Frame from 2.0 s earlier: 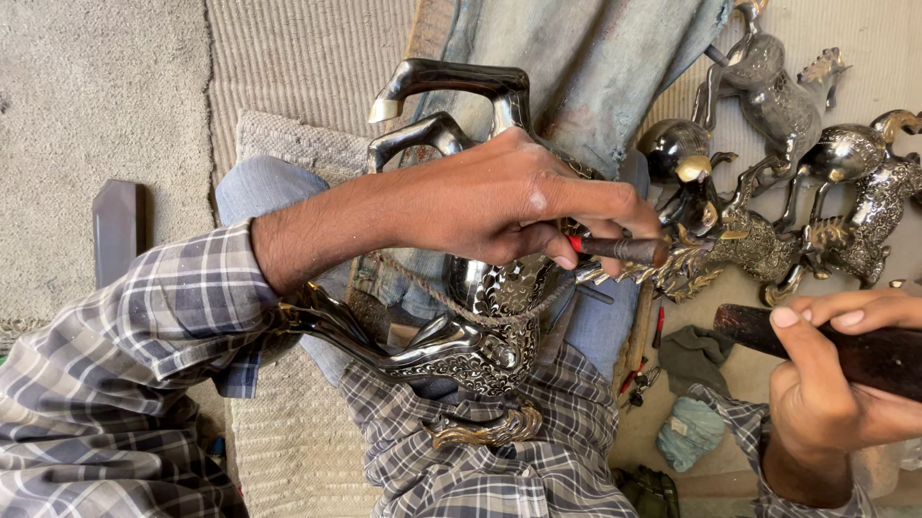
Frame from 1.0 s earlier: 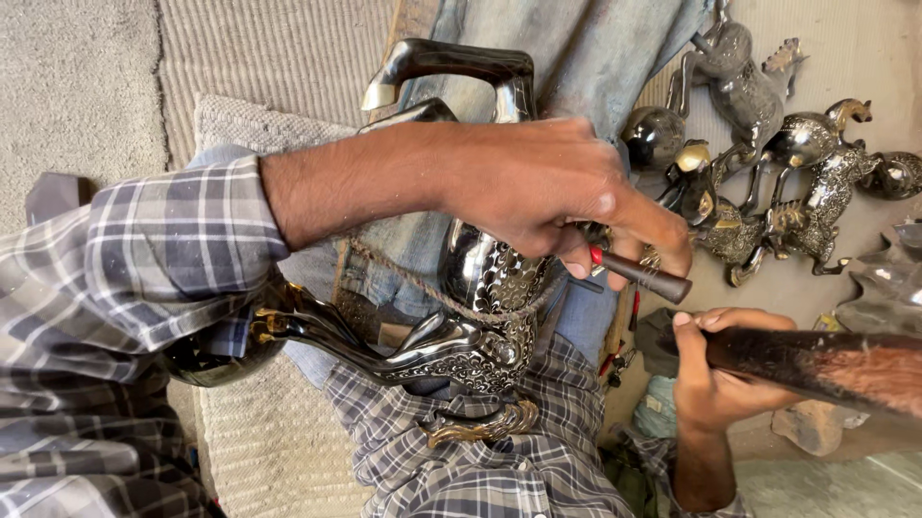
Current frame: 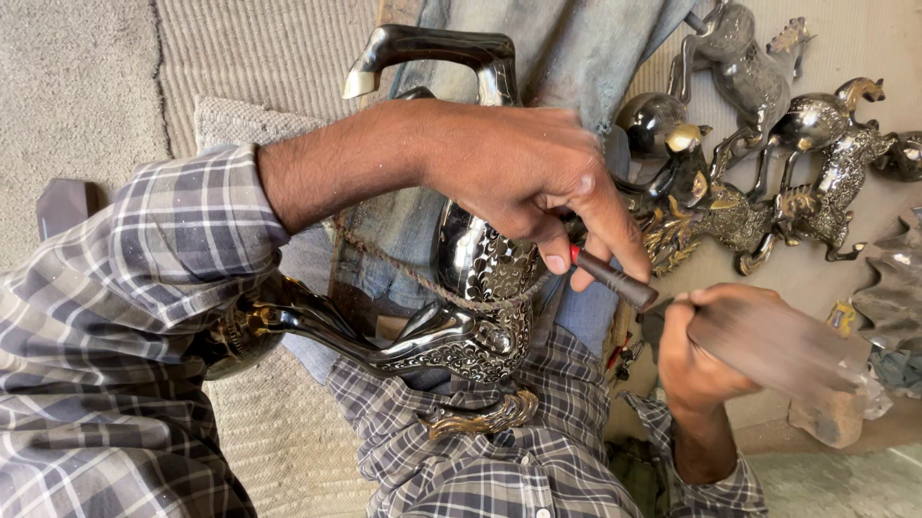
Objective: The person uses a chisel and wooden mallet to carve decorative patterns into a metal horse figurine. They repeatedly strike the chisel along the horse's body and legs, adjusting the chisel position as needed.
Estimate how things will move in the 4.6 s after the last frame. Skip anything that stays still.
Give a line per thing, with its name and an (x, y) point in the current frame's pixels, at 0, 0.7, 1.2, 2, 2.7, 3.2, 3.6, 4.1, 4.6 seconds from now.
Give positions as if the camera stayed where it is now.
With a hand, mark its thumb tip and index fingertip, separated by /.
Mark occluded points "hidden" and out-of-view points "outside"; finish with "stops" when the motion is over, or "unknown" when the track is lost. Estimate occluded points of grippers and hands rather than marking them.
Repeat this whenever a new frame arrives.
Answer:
metal chisel with red band: (611, 276) (610, 279) (612, 276) (606, 266) (506, 177) (474, 177) (392, 222) (476, 228) (502, 242)
dark wooden mallet: (771, 350) (734, 341) (808, 366) (787, 341) (736, 421) (676, 515) (738, 354) (747, 209) (702, 147)
left hand: (563, 283)/(665, 287) (560, 279)/(660, 282) (569, 264)/(656, 274) (554, 261)/(647, 258) (496, 213)/(530, 165) (472, 216)/(493, 166) (425, 243)/(400, 182) (477, 253)/(489, 193) (497, 267)/(514, 213)
right hand: (687, 292)/(716, 293) (691, 295)/(707, 300) (686, 283)/(740, 289) (667, 281)/(699, 281) unknown

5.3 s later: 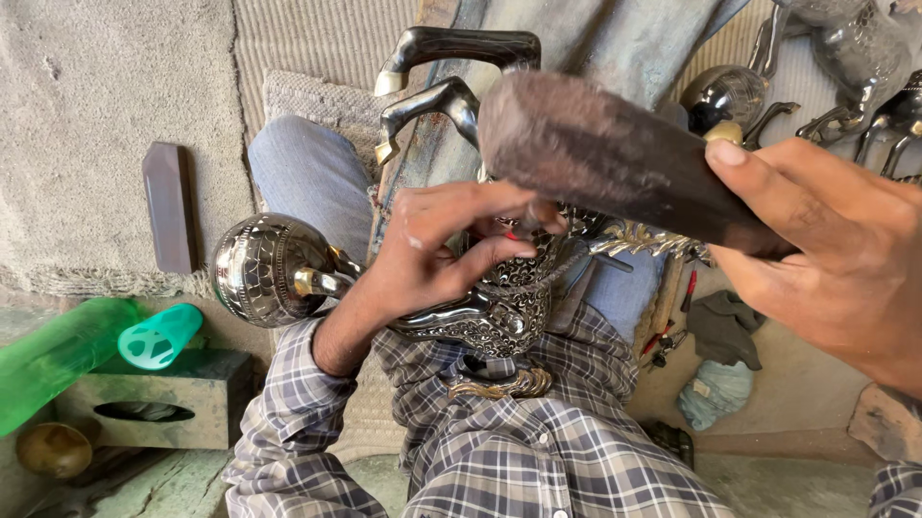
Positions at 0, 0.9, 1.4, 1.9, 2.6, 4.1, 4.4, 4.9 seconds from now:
metal chisel with red band: (526, 224) (517, 229) (526, 225) (530, 225) (525, 207) stops
dark wooden mallet: (627, 161) (614, 185) (623, 174) (667, 161) (677, 142) (718, 113) (627, 161) (643, 132)
left hand: (524, 247)/(534, 195) (521, 254)/(534, 204) (526, 252)/(537, 201) (523, 253)/(534, 211) (522, 234)/(542, 183) (522, 237)/(537, 180) stops
right hand: (731, 236)/(726, 149) (721, 233)/(717, 138) (718, 233)/(736, 138) (723, 229)/(712, 138) (747, 218)/(780, 162) (742, 219)/(729, 132) (744, 211)/(727, 118) (744, 205)/(731, 113)

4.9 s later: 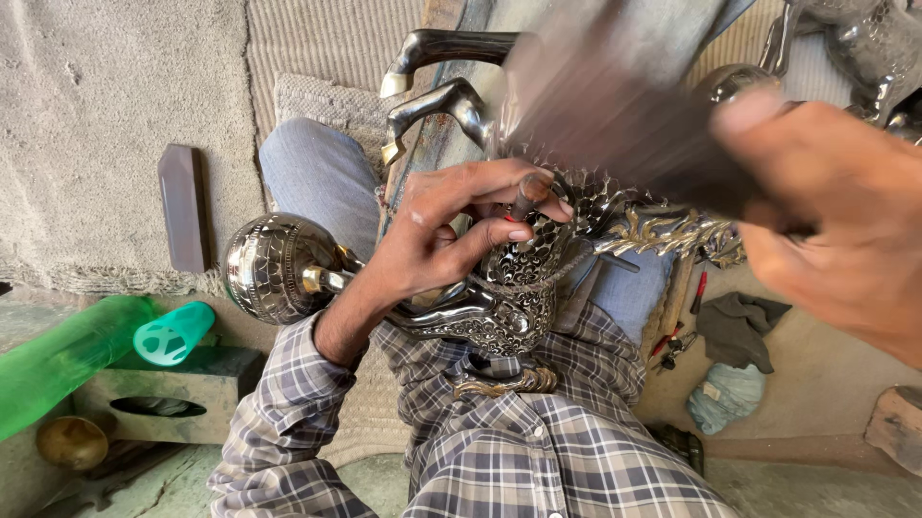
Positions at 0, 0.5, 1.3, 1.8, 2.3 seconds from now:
metal chisel with red band: (524, 203) (525, 204) (528, 180) (524, 184) (528, 170)
dark wooden mallet: (648, 132) (667, 122) (660, 143) (643, 136) (866, 105)
left hand: (525, 230)/(545, 176) (526, 233)/(548, 192) (526, 213)/(542, 154) (522, 215)/(544, 151) (530, 215)/(541, 142)
right hand: (752, 205)/(736, 113) (755, 207)/(733, 108) (754, 194)/(754, 123) (757, 199)/(740, 122) (756, 185)/(774, 157)

